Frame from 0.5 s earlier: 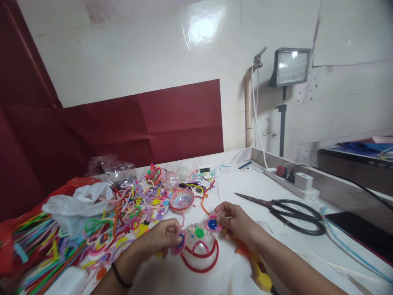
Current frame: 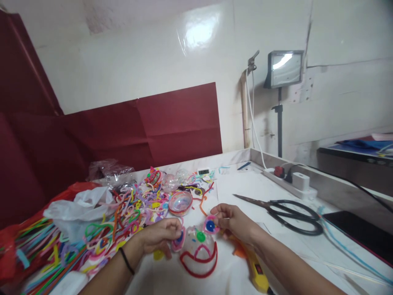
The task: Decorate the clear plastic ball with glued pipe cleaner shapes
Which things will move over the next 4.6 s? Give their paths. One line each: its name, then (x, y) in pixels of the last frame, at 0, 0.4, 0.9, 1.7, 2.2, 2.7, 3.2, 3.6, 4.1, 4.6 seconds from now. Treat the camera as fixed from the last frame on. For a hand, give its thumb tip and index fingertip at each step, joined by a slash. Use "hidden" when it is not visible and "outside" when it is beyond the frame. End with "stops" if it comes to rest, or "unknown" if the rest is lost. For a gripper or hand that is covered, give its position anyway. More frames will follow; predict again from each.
clear plastic ball with green button and red pipe cleaner trim: (198, 249) (197, 250) (194, 249) (187, 238) (193, 249) (195, 250) (194, 252) stops
pink pipe cleaner ring with blue button: (178, 238) (177, 239) (175, 242) (175, 243) (175, 243) (176, 242) (175, 244) (174, 250) (179, 257) (181, 256)
pink pipe cleaner ring with blue button: (211, 225) (212, 224) (208, 234) (203, 236) (203, 234) (204, 235) stops
left hand: (182, 236)/(179, 233) (180, 233)/(179, 234) (176, 238)/(177, 236) (176, 241)/(177, 239) (176, 238)/(177, 238) (177, 236)/(176, 237) (178, 239)/(176, 239) (178, 245)/(175, 244) (188, 254)/(180, 250) (187, 254)/(182, 249)
right hand: (210, 215)/(209, 215) (210, 215)/(211, 216) (204, 231)/(206, 227) (198, 232)/(203, 230) (200, 228)/(204, 228) (199, 228)/(204, 229) (203, 234)/(205, 230) stops

